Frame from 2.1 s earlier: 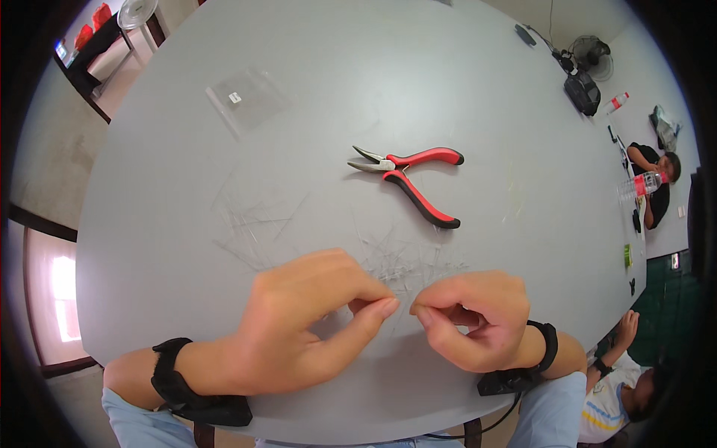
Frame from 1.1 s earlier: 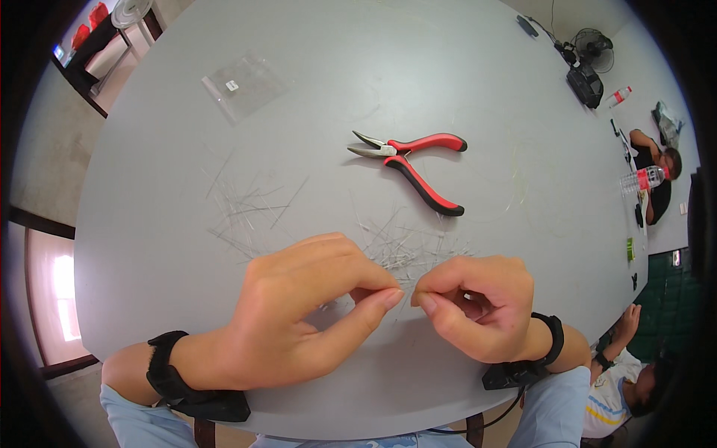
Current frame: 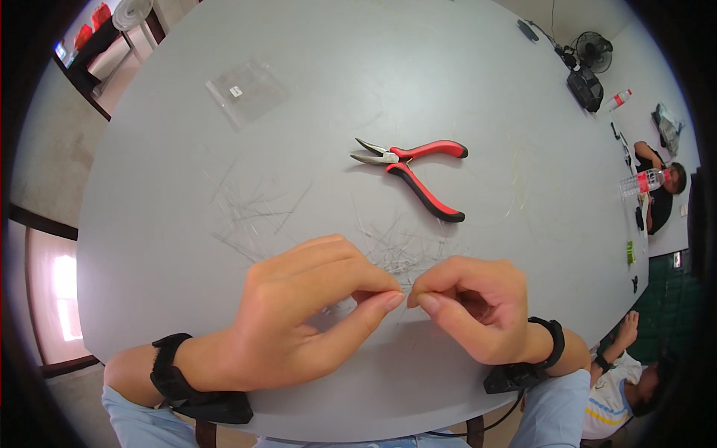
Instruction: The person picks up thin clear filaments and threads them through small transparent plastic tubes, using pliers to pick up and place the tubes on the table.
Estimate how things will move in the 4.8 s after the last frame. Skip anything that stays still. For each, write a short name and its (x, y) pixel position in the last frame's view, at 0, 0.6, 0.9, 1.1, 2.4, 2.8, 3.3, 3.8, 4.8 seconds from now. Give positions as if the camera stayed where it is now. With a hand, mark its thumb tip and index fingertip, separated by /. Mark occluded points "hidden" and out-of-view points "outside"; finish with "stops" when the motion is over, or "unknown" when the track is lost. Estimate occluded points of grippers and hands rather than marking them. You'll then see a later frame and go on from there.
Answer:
thin clear filament: (410, 297) (401, 304) (395, 295) (399, 289) (407, 284) (406, 284) (406, 286) (405, 285) (412, 316)
small transparent plastic tube: (403, 293) (398, 298) (395, 288) (395, 283) (399, 283) (400, 284) (397, 280) (399, 284) (406, 315)
left hand: (379, 298)/(388, 291) (376, 302)/(385, 297) (371, 294)/(382, 292) (374, 290)/(379, 293) (378, 283)/(385, 288) (376, 286)/(384, 287) (370, 280)/(384, 288) (375, 287)/(384, 288) (382, 314)/(395, 311)
right hand: (430, 297)/(418, 301) (418, 307)/(415, 311) (415, 303)/(411, 305) (421, 301)/(412, 303) (423, 291)/(414, 299) (424, 291)/(413, 296) (425, 295)/(415, 300) (424, 292)/(414, 297) (431, 320)/(417, 317)

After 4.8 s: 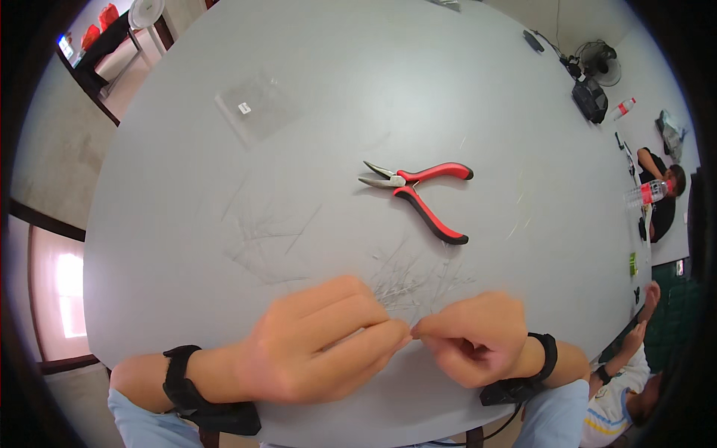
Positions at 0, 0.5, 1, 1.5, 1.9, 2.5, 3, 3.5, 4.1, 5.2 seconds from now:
red and black bent-nose pliers: (410, 184) (410, 184) (410, 184) (410, 184) (410, 184) (410, 184) (410, 184) (410, 184) (410, 184) (445, 205)
thin clear filament: (414, 333) (415, 334) (413, 336) (412, 334) (413, 334) (413, 336) (406, 331) (407, 327) (422, 316) (376, 243)
small transparent plastic tube: (409, 333) (410, 334) (407, 337) (406, 337) (407, 337) (407, 338) (403, 332) (396, 309) (422, 316) (376, 243)
right hand: (432, 335)/(420, 334) (431, 340)/(423, 331) (433, 342)/(422, 335) (432, 340)/(420, 335) (433, 340)/(423, 335) (437, 339)/(423, 337) (421, 336)/(409, 331) (416, 323)/(409, 329) (418, 315)/(417, 330) (463, 209)/(475, 209)

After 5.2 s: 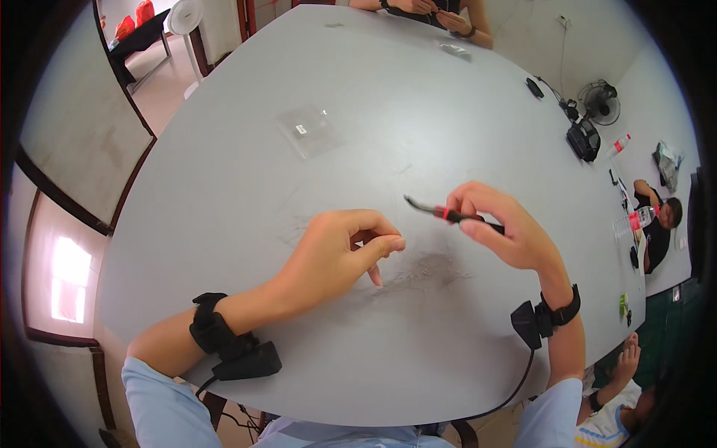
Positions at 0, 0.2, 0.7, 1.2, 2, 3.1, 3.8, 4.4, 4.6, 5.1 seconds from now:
red and black bent-nose pliers: (453, 215) (445, 232) (447, 239) (442, 241) (453, 185) (418, 204) stops
thin clear filament: (402, 240) (404, 244) (403, 250) (399, 248) (396, 251) (414, 263) (452, 272) hidden hidden hidden
small transparent plastic tube: (402, 240) (403, 242) (402, 247) (397, 241) (396, 251) (414, 263) (403, 257) hidden hidden hidden
left hand: (394, 241)/(392, 249) (396, 248)/(394, 255) (394, 255)/(394, 263) (391, 257)/(391, 265) (396, 240)/(392, 254) (407, 252)/(403, 274) (397, 247)/(389, 275) (365, 196)/(394, 240) (379, 210)/(393, 245) (383, 225)/(391, 254)
right hand: (466, 218)/(474, 220) (453, 249)/(467, 241) (456, 255)/(470, 247) (445, 249)/(469, 249) (456, 192)/(462, 209) (427, 236)/(435, 236) (461, 271)/(460, 277) (458, 98)/(450, 108) (495, 152)/(491, 160) (496, 236)/(500, 225)

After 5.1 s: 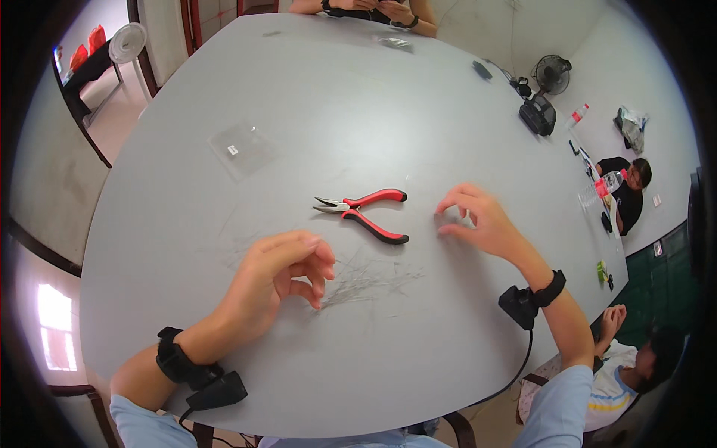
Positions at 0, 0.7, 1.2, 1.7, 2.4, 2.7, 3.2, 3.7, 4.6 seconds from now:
thin clear filament: hidden (462, 210) (470, 201) (470, 207) (452, 201) (464, 189) (465, 178) (406, 239) (397, 241)
right hand: (447, 227)/(450, 216) (470, 203)/(474, 195) (475, 198)/(478, 200) (482, 197)/(481, 199) (455, 198)/(460, 195) (466, 192)/(469, 190) (468, 178)/(471, 179) (423, 242)/(417, 236) (413, 230)/(408, 232)

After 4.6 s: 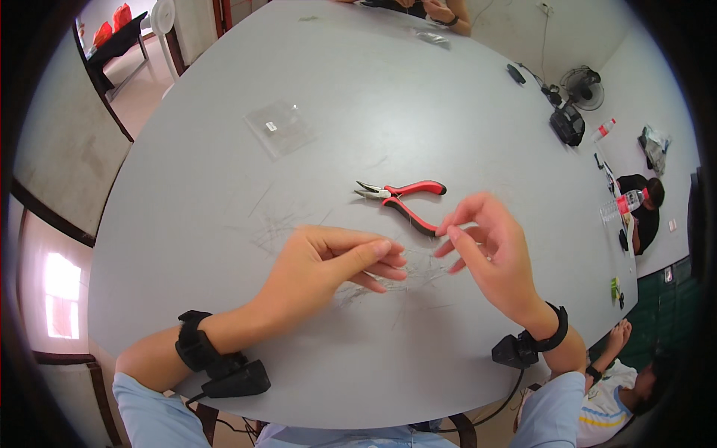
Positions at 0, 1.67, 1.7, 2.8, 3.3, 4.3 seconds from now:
thin clear filament: (439, 233) (387, 213) (386, 212) (412, 276) (414, 300) (394, 233)
small transparent plastic tube: hidden (388, 276) (390, 276) (380, 262) (377, 282) (398, 233)
left hand: (385, 244)/(399, 253) (367, 211)/(383, 214) (365, 208)/(381, 212) (408, 268)/(417, 280) (409, 294)/(414, 311) (378, 227)/(392, 224)
right hand: (455, 224)/(449, 225) (394, 274)/(400, 285) (396, 276)/(402, 286) (404, 256)/(395, 248) (399, 275)/(391, 275) (407, 239)/(406, 243)

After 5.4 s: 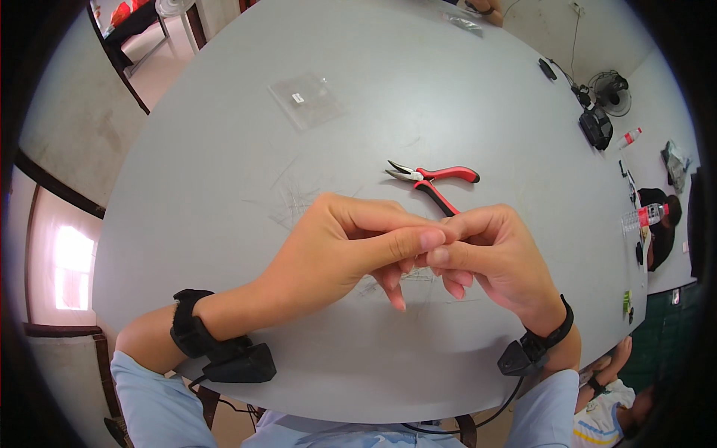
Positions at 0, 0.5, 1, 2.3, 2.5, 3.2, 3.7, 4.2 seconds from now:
thin clear filament: (444, 237) (441, 237) (441, 243) (436, 235) (459, 213) (508, 175) (411, 242) (416, 252)
small transparent plastic tube: (430, 252) (425, 252) (421, 257) (440, 250) (439, 241) (411, 235) (410, 240) (415, 252)
left hand: (426, 234)/(441, 245) (426, 230)/(432, 243) (426, 236)/(430, 251) (425, 259)/(428, 254) (436, 239)/(444, 254) (406, 232)/(411, 246) (402, 239)/(402, 255) (407, 252)/(405, 263)
right hand: (435, 250)/(424, 258) (431, 250)/(416, 261) (425, 256)/(417, 266) (448, 221)/(437, 231) (472, 198)/(455, 217) (519, 174)/(522, 186) (530, 188)/(521, 186) (430, 262)/(425, 249)

